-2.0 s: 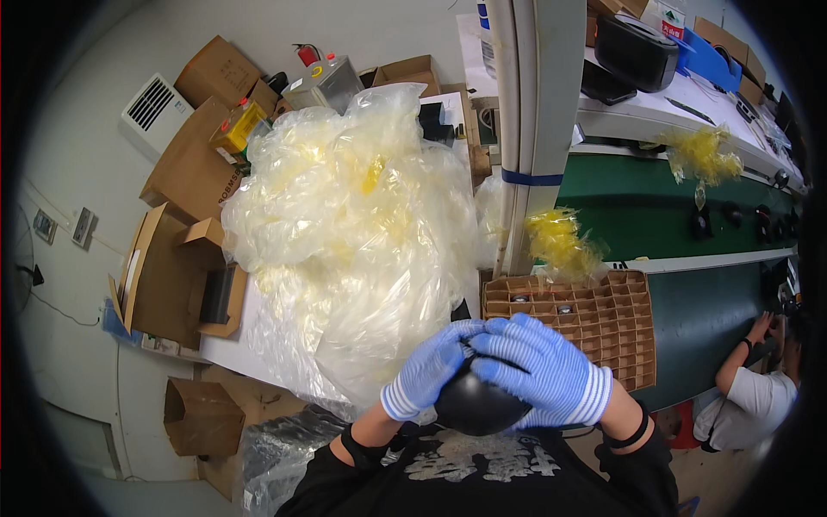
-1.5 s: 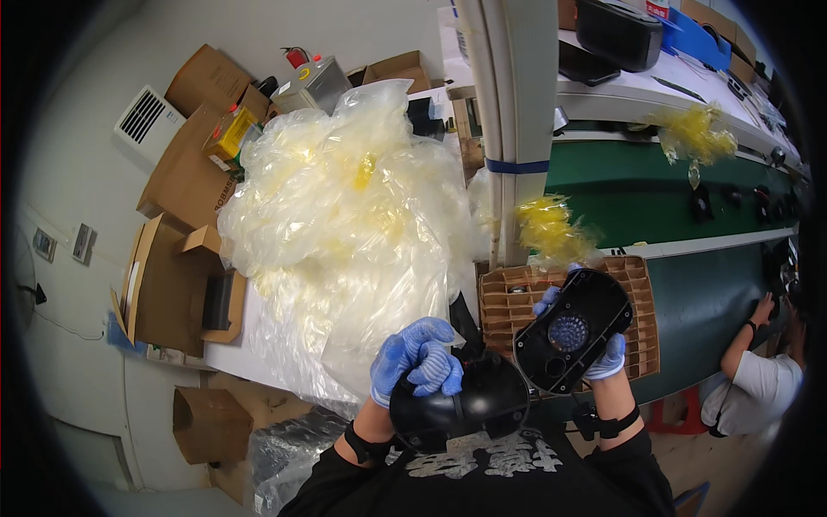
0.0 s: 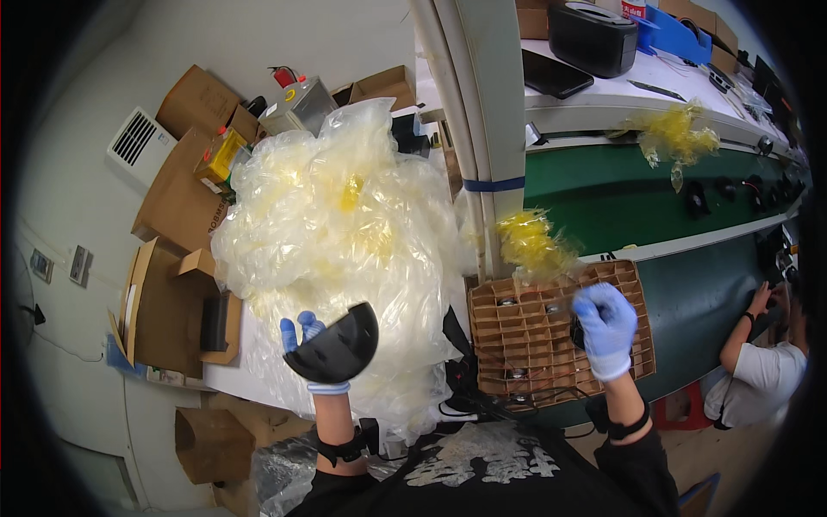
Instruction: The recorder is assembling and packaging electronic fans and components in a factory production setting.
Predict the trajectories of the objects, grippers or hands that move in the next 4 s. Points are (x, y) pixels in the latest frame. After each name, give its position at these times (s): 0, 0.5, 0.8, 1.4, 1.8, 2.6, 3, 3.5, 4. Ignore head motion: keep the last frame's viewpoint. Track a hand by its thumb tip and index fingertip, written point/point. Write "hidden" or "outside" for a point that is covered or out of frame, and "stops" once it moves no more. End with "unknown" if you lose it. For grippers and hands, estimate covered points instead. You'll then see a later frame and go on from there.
black domed rear housing shell: (336, 346) (441, 385) (465, 387) (609, 280) (695, 196) stops
black front housing with grille: (581, 327) (581, 327) (581, 327) (581, 327) (581, 327) (461, 417) (427, 443) stops
left hand: (289, 323)/(312, 319) (361, 337)/(395, 346) (399, 364)/(432, 368) (455, 363)/(465, 344) (465, 368)/(475, 356) (445, 379)/(487, 396) (406, 409)/(457, 425) (409, 409)/(460, 423) (413, 412)/(452, 406)
right hand: (576, 304)/(581, 303) (582, 256)/(602, 266) (607, 275)/(616, 289) (637, 278)/(627, 279) (639, 244)/(639, 240) (511, 382)/(509, 359) (522, 376)/(526, 365) (522, 353)/(523, 351) (624, 323)/(638, 311)

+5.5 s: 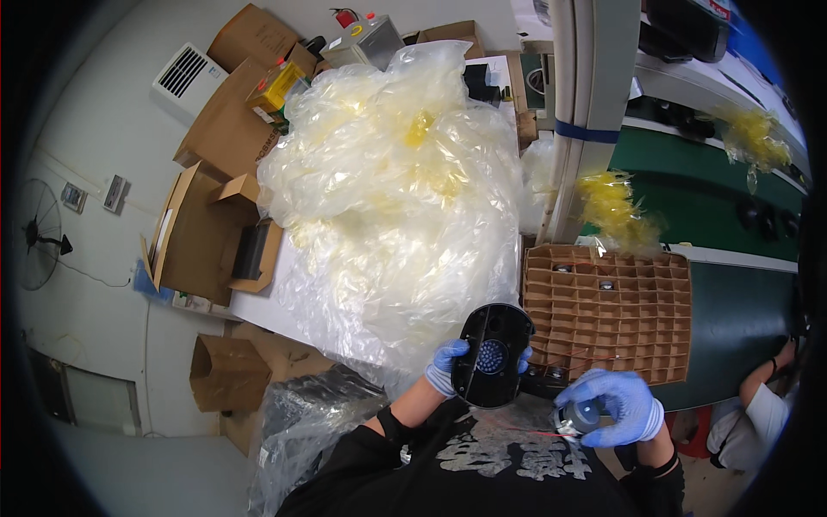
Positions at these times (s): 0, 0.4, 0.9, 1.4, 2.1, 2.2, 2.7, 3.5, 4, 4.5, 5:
black front housing with grille: (491, 354) (517, 357) (521, 352) (525, 346) (606, 354) (613, 348) (700, 231) (723, 213) stops
small round speaker driver: (581, 415) (530, 359) (527, 352) (530, 346) (605, 360) (613, 355) (698, 230) (723, 215) stops
wad of yellow tape: (615, 211) (615, 211) (615, 211) (615, 211) (615, 211) (615, 211) (615, 211) (615, 201) (629, 213) (611, 223) (610, 340)
wad of yellow tape: (752, 138) (752, 138) (752, 138) (752, 138) (752, 138) (752, 138) (752, 138) (752, 138) (753, 140) (747, 131) (677, 290)
left hand: (466, 341)/(524, 333) (482, 332)/(528, 327) (479, 326)/(531, 321) (479, 321)/(534, 317) (585, 315)/(608, 344) (589, 309)/(605, 336) (599, 287)/(552, 200) (594, 238)/(567, 197) (582, 217)/(595, 190) (598, 214)/(606, 207) (590, 335)/(608, 315)
right hand: (574, 446)/(565, 404) (528, 380)/(546, 361) (524, 372)/(532, 352) (521, 373)/(531, 347) (615, 350)/(610, 338) (626, 345)/(624, 334) (704, 254)/(701, 254) (698, 236)/(690, 236) (759, 147)/(743, 132) (744, 141)/(739, 139) (667, 292)/(676, 274)

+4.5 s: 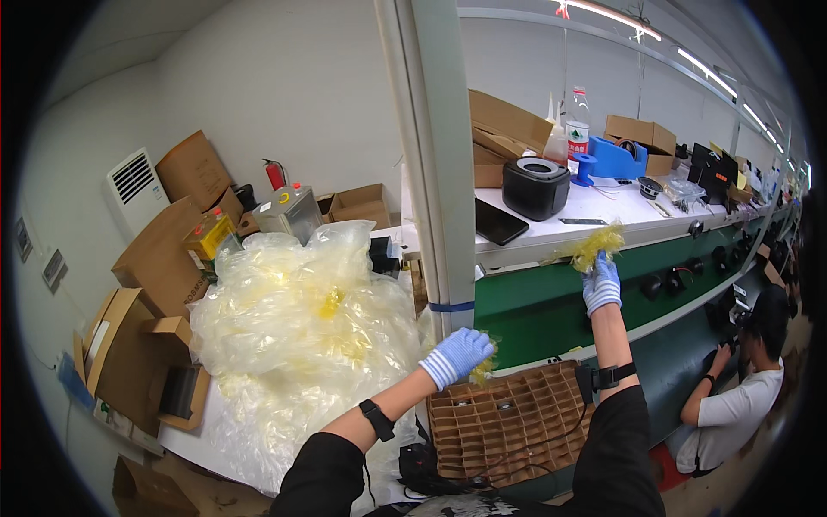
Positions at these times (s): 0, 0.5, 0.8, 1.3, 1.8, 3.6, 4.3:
wad of yellow tape: (482, 361) (507, 441) (479, 442) (417, 494) (386, 430) (346, 359) (328, 346)
wad of yellow tape: (597, 246) (536, 389) (484, 427) (417, 486) (388, 427) (342, 358) (325, 344)
left hand: (477, 355)/(483, 349) (495, 444)/(506, 425) (470, 448)/(464, 421) (419, 497)/(406, 478) (379, 488)/(353, 459) outside unknown
right hand: (602, 250)/(600, 249) (542, 393)/(546, 378) (497, 448)/(496, 427) (435, 502)/(414, 475) (408, 432)/(409, 420) (345, 344)/(344, 343) (277, 286)/(273, 284)

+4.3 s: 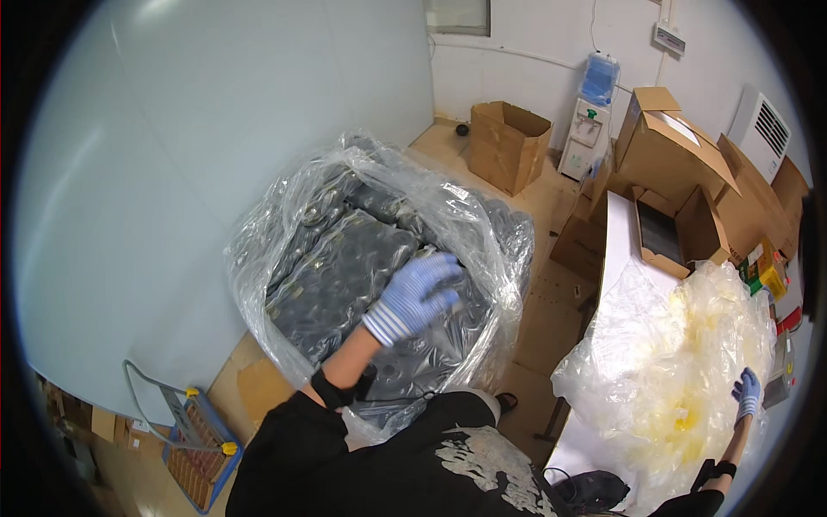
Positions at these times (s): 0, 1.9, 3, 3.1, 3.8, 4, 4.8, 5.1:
left hand: (454, 297)/(456, 272) (373, 349)/(347, 328) (364, 262)/(342, 244) (353, 256)/(333, 240) (323, 229)/(305, 222) stops
right hand: (744, 375)/(745, 369) (546, 321)/(544, 316) (439, 299)/(441, 277) (438, 300)/(439, 278) (437, 303)/(439, 285) (435, 302)/(438, 286) stops

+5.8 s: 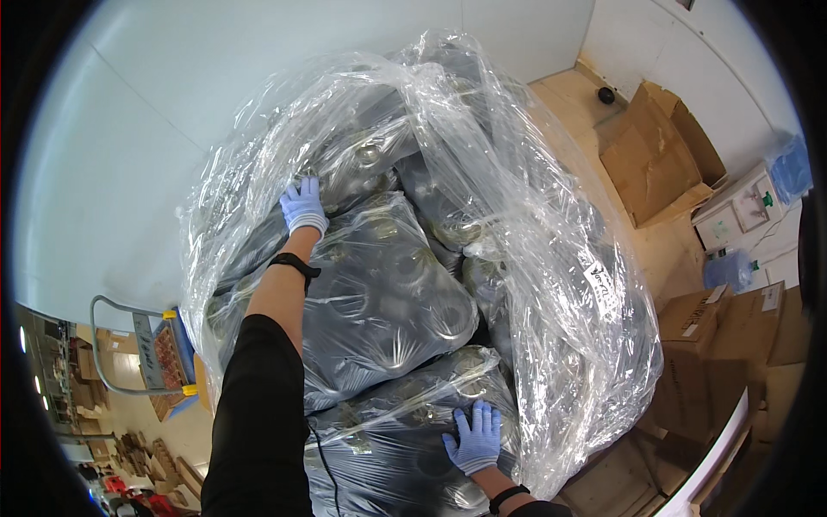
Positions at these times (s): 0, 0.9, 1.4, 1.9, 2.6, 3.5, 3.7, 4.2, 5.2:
clear bag of black housings: (349, 162) (349, 161) (363, 161) (376, 197) (406, 396) (414, 465) (424, 468) (437, 455) outside
left hand: (325, 217)/(311, 180) (322, 209)/(310, 178) (340, 220)/(319, 186) (399, 322)/(361, 287) outside/(443, 498) (342, 470)/(327, 446) (353, 472)/(356, 460) (353, 449)/(356, 439) (230, 451)/(261, 445)
right hand: (447, 435)/(460, 412) (447, 435)/(458, 412) (445, 437)/(457, 413) (441, 433)/(456, 408) (453, 495)/(473, 473) outside outside (491, 495)/(489, 488) outside

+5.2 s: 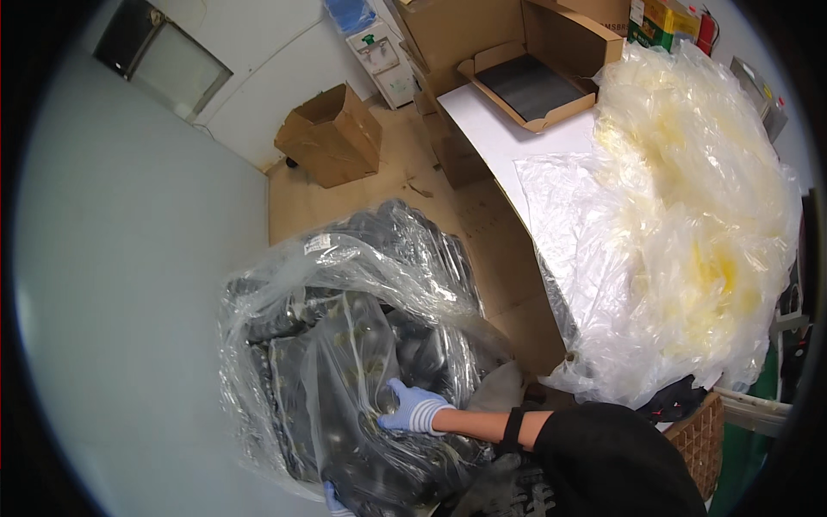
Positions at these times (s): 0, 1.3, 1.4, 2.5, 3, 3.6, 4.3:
clear bag of black housings: (362, 407) (621, 272) (633, 265) (607, 232) (600, 231) (600, 229) (629, 226)
left hand: (319, 475)/(332, 462) (539, 330)/(528, 311) (601, 334)/(573, 311) (618, 347)/(605, 329) (625, 345)/(622, 330) (604, 328)/(614, 326) (579, 321)/(577, 296)
right hand: (383, 419)/(396, 383) (697, 251)/(692, 200) (711, 261)/(707, 233) (665, 296)/(678, 267) (615, 330)/(628, 296) (625, 303)/(633, 281) (597, 353)/(621, 320)

